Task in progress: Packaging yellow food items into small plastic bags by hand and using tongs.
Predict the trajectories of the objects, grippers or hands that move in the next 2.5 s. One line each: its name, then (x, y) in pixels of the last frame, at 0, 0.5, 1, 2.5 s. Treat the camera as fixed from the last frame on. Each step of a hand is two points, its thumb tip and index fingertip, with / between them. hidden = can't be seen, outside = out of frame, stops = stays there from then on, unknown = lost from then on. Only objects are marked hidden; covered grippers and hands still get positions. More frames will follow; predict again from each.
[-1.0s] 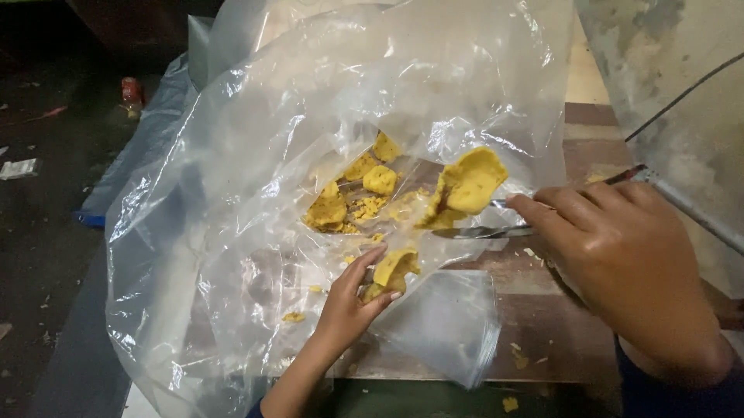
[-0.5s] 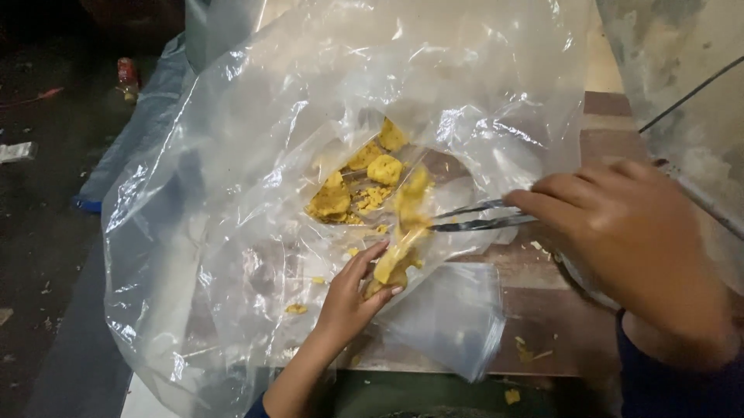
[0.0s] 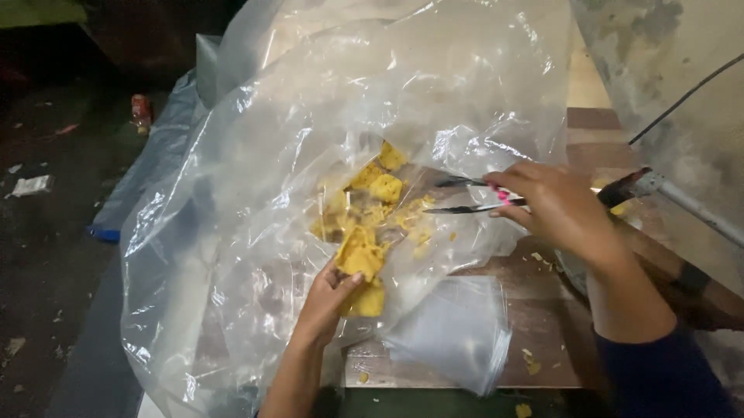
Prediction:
metal tongs: (479, 196) (380, 221) (473, 183) (479, 159)
small clear plastic bag of yellow chips: (363, 279) (329, 302) (351, 310) (381, 292)
bunch of large yellow chips: (360, 252) (324, 284) (355, 298) hidden
bunch of yellow chips: hidden (347, 223) (415, 207) (391, 236)
left hand: (361, 274)/(355, 249) (329, 310)/(308, 277) (356, 328)/(354, 278) (382, 269)/(386, 259)
right hand: (496, 212)/(488, 184) (402, 225)/(400, 217) (505, 177)/(486, 164) (511, 162)/(487, 137)

